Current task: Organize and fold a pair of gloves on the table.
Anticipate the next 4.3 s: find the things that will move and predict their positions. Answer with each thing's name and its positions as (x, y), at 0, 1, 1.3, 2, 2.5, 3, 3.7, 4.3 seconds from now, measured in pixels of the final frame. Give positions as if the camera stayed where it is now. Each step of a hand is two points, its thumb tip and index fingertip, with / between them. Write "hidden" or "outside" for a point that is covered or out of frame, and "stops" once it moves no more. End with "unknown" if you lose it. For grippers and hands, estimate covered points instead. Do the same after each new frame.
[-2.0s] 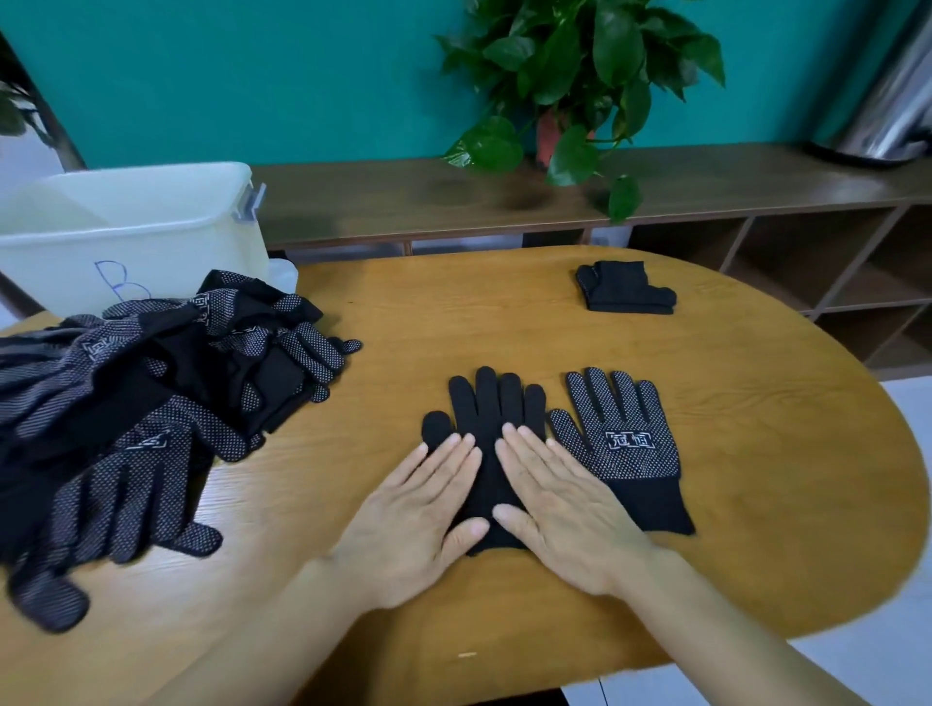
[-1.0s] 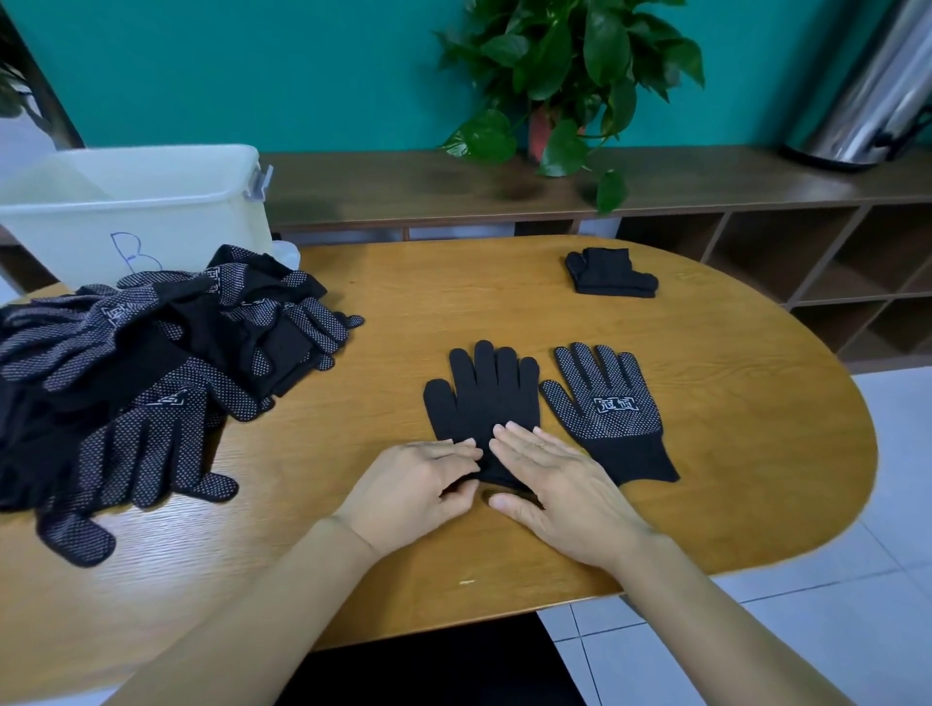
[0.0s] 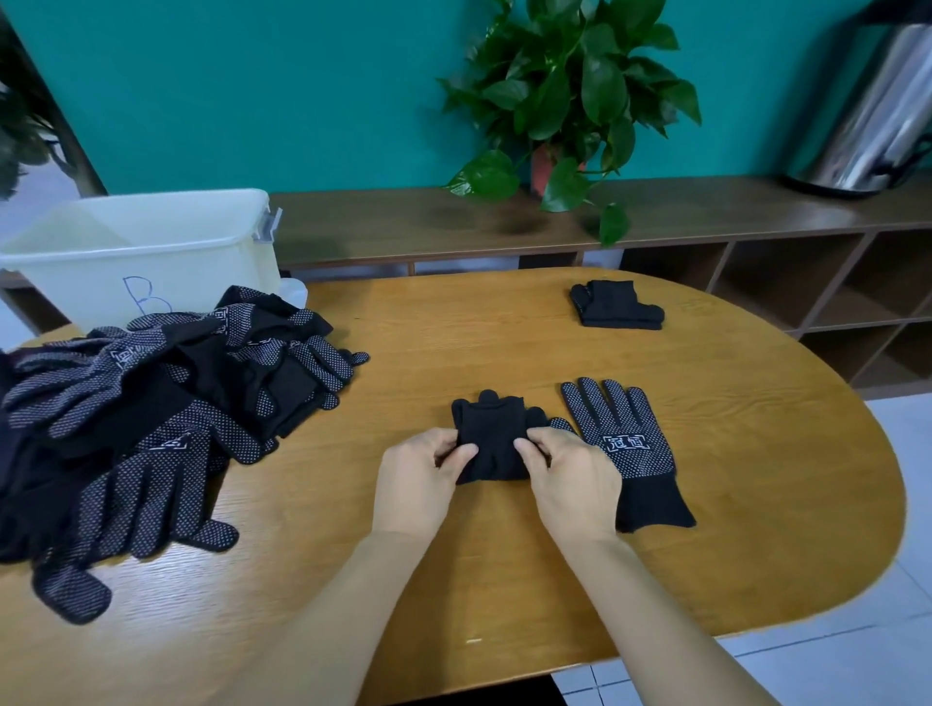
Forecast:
black knit glove pair: (491, 440) (489, 440) (489, 432) (469, 350) stops
black dotted work glove: (105, 367) (105, 367) (105, 367) (105, 367) (105, 367) (105, 367) (105, 367) (197, 320)
left hand: (470, 443)/(462, 428) (455, 497)/(431, 463) (494, 509)/(483, 450) (468, 395)/(462, 355) (474, 395)/(462, 354) (370, 452)/(364, 414) (139, 402)/(154, 382) (176, 312)/(190, 321)
right hand: (518, 439)/(527, 436) (522, 469)/(536, 439) (507, 472)/(509, 462) (489, 375)/(476, 354) (489, 377)/(483, 345) (416, 410)/(407, 364) (245, 402)/(244, 384) (170, 315)/(213, 318)

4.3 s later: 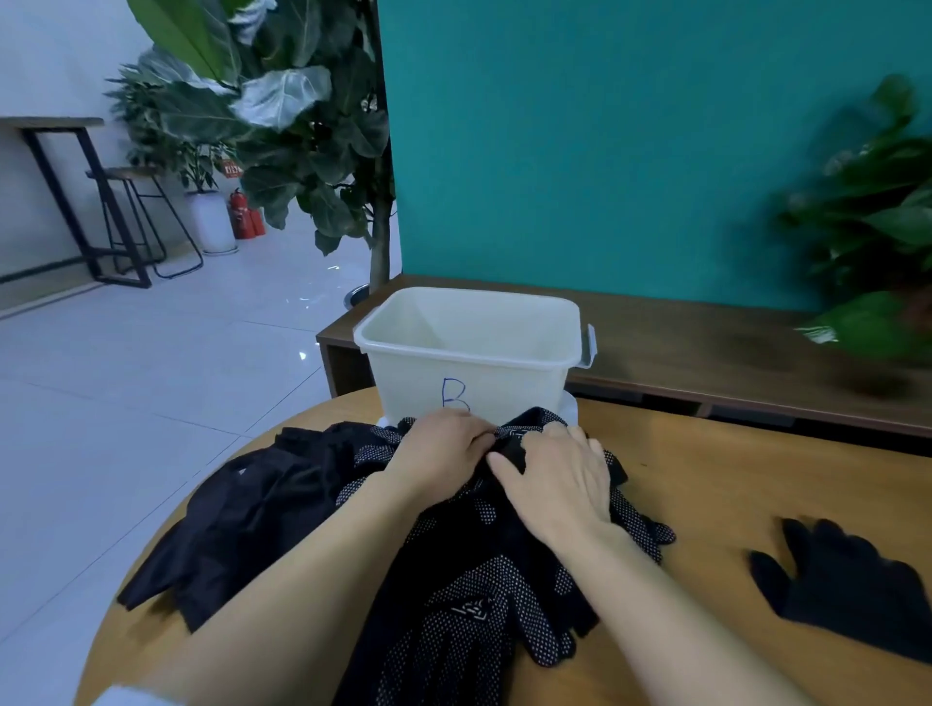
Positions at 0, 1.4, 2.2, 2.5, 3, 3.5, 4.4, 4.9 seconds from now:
black dotted work glove: (502, 441) outside outside outside outside outside outside outside
left hand: (488, 430)/(491, 438) outside outside outside outside outside outside outside
right hand: (493, 441)/(521, 445) outside outside outside outside outside outside outside

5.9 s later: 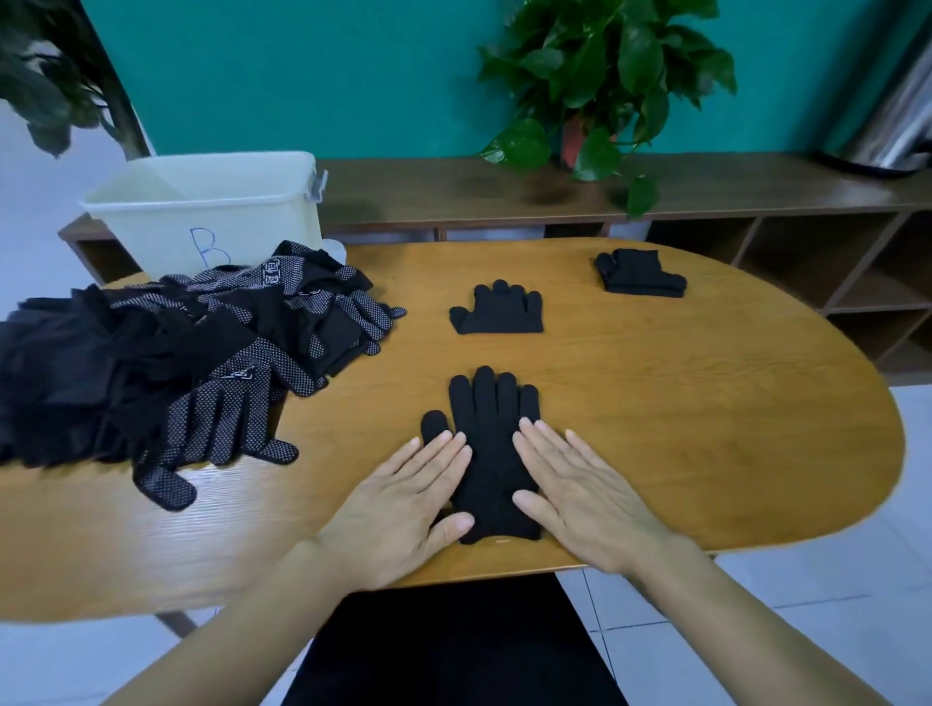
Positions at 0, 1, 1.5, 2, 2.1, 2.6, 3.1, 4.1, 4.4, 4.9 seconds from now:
black dotted work glove: (492, 454) (489, 448) (509, 433) (513, 417) (514, 417) (517, 417) (516, 405) (508, 330) (504, 250) (500, 314)
left hand: (470, 510)/(465, 444) (476, 521)/(476, 506) (469, 461)/(484, 439) (486, 416)/(475, 389) (484, 420)/(476, 391) (491, 465)/(476, 401) (494, 441)/(508, 409) (473, 336)/(491, 305) (480, 239)/(494, 222) (463, 354)/(487, 309)
right hand: (517, 491)/(512, 426) (498, 517)/(497, 448) (529, 464)/(525, 431) (532, 428)/(553, 398) (537, 427)/(557, 399) (559, 459)/(551, 397) (533, 471)/(540, 416) (536, 357)/(533, 333) (522, 240)/(514, 230) (532, 341)/(514, 305)

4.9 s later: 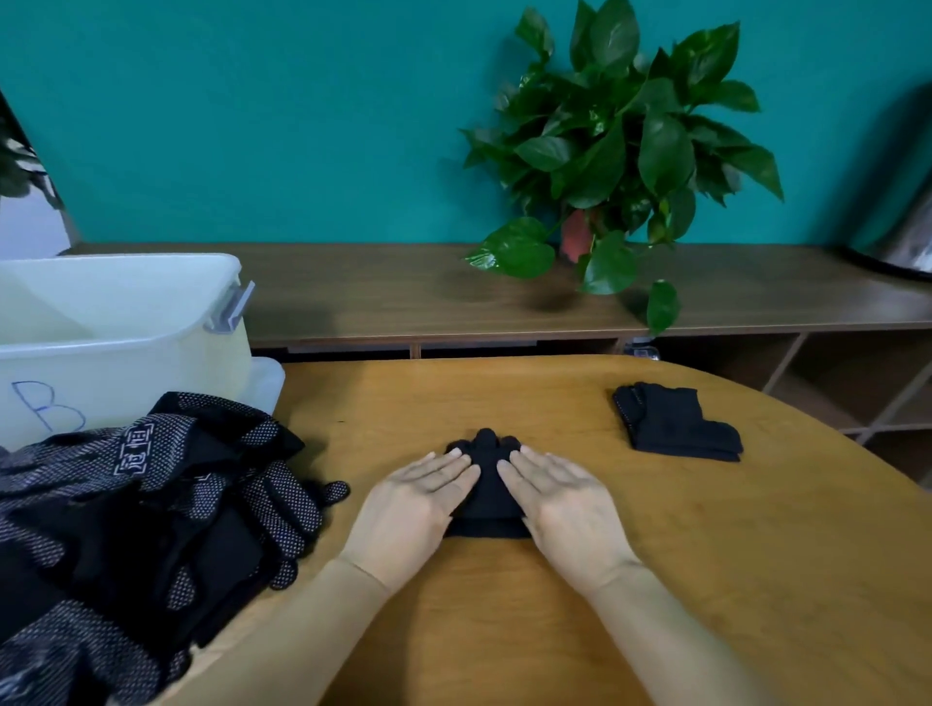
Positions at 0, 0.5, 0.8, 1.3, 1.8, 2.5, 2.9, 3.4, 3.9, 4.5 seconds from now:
black dotted work glove: (488, 480) (489, 474) (542, 426) (566, 409) (579, 412) stops
black dotted work glove: hidden hidden hidden hidden (140, 456) (140, 456) (237, 439) (178, 460) (142, 621) (316, 693)
left hand: (433, 546)/(469, 481) (471, 522)/(468, 511) (506, 501)/(522, 463) (556, 452)/(551, 405) (399, 620)/(394, 578) (51, 524)/(66, 499) (217, 478)/(219, 440) (125, 411)/(138, 412) outside (146, 637)/outside
right hand: (533, 529)/(507, 477) (521, 570)/(496, 513) (585, 499)/(561, 450) (602, 479)/(586, 428) (483, 583)/(479, 530) (233, 557)/(227, 563) (259, 484)/(264, 461) (166, 455)/(215, 402) (54, 532)/(35, 653) (258, 627)/outside

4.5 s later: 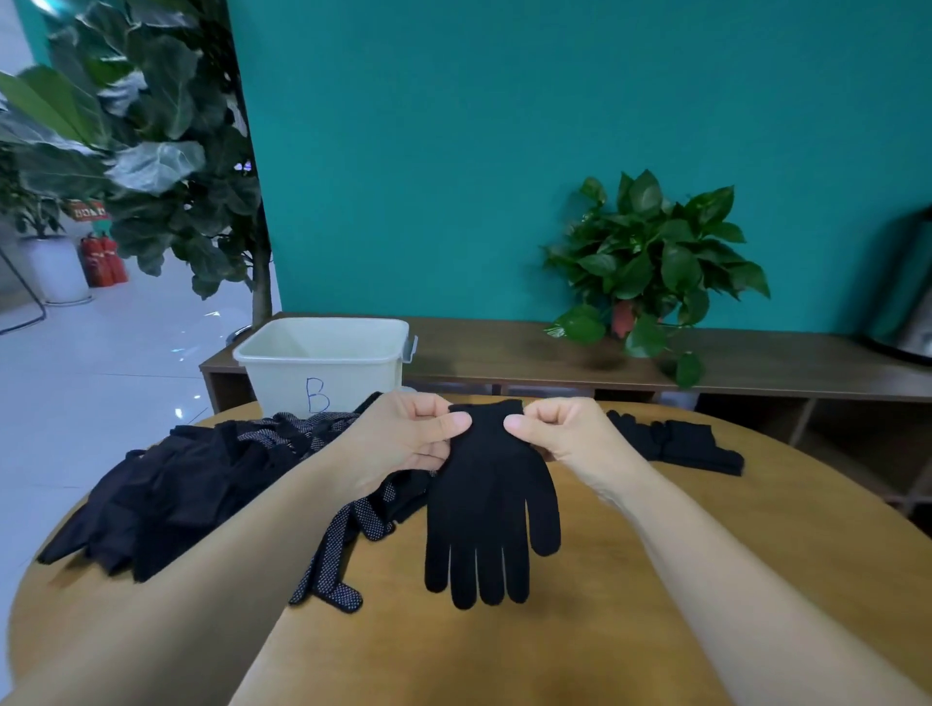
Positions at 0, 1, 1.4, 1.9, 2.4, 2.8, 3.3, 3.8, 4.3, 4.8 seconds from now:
black dotted work glove: (489, 498) (513, 575) (510, 595) stops
black dotted work glove: hidden hidden hidden hidden (382, 450) (382, 450) (383, 438) (407, 403) (460, 467) (481, 487)
left hand: (470, 419)/(451, 433) (498, 630)/(510, 611) (516, 586)/(504, 534) (503, 591)/(488, 536) (385, 511)/(384, 496) (367, 440)/(367, 429) (374, 423)/(372, 424) (386, 354)/(387, 367) (439, 405)/(439, 424) (461, 430)/(453, 447)
right hand: (503, 418)/(532, 448) (548, 636)/(534, 620) (512, 564)/(520, 522) (506, 573)/(515, 533) (437, 508)/(435, 493) (379, 465)/(407, 469) (380, 439)/(390, 440) (415, 354)/(415, 356) (469, 399)/(477, 424) (484, 415)/(495, 437)

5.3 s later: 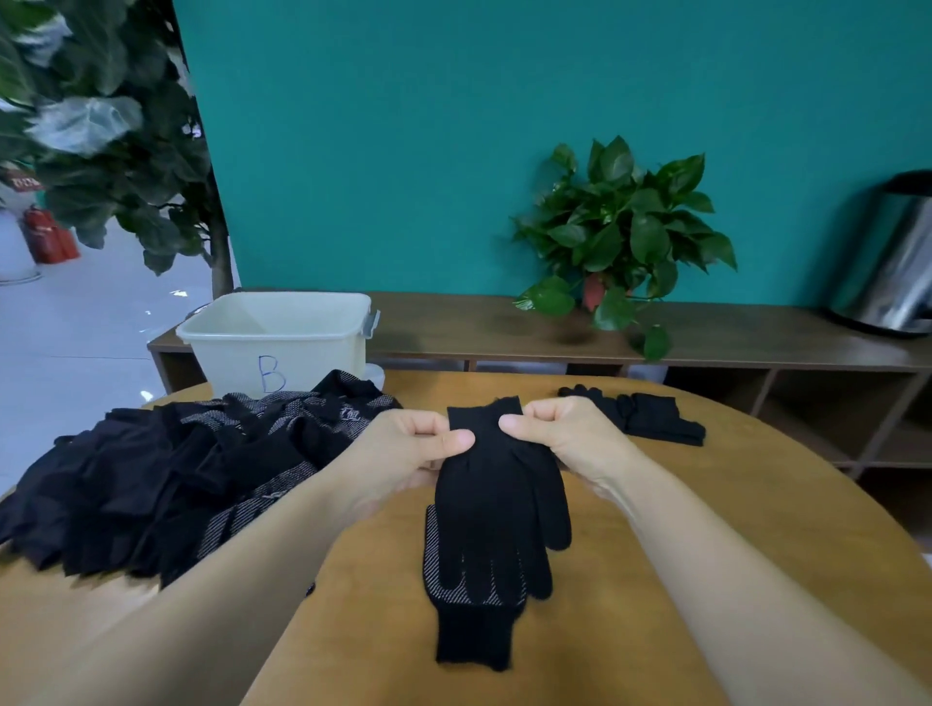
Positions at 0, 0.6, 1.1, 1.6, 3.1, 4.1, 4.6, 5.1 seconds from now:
black dotted work glove: (495, 492) (595, 484) (586, 591) (577, 592) (614, 565) stops
left hand: (475, 440)/(447, 458) (586, 487)/(569, 491) (584, 650)/(599, 648) (614, 624)/(588, 544) (317, 440)/(322, 442) (303, 474)/(290, 477) (308, 481)/(315, 443) (307, 437)/(313, 440)
right hand: (498, 423)/(520, 445) (627, 480)/(630, 479) (664, 675)/(628, 650) (635, 606)/(614, 538) (358, 481)/(357, 464) (327, 457)/(322, 451) (329, 447)/(321, 440) (314, 446)/(320, 425)

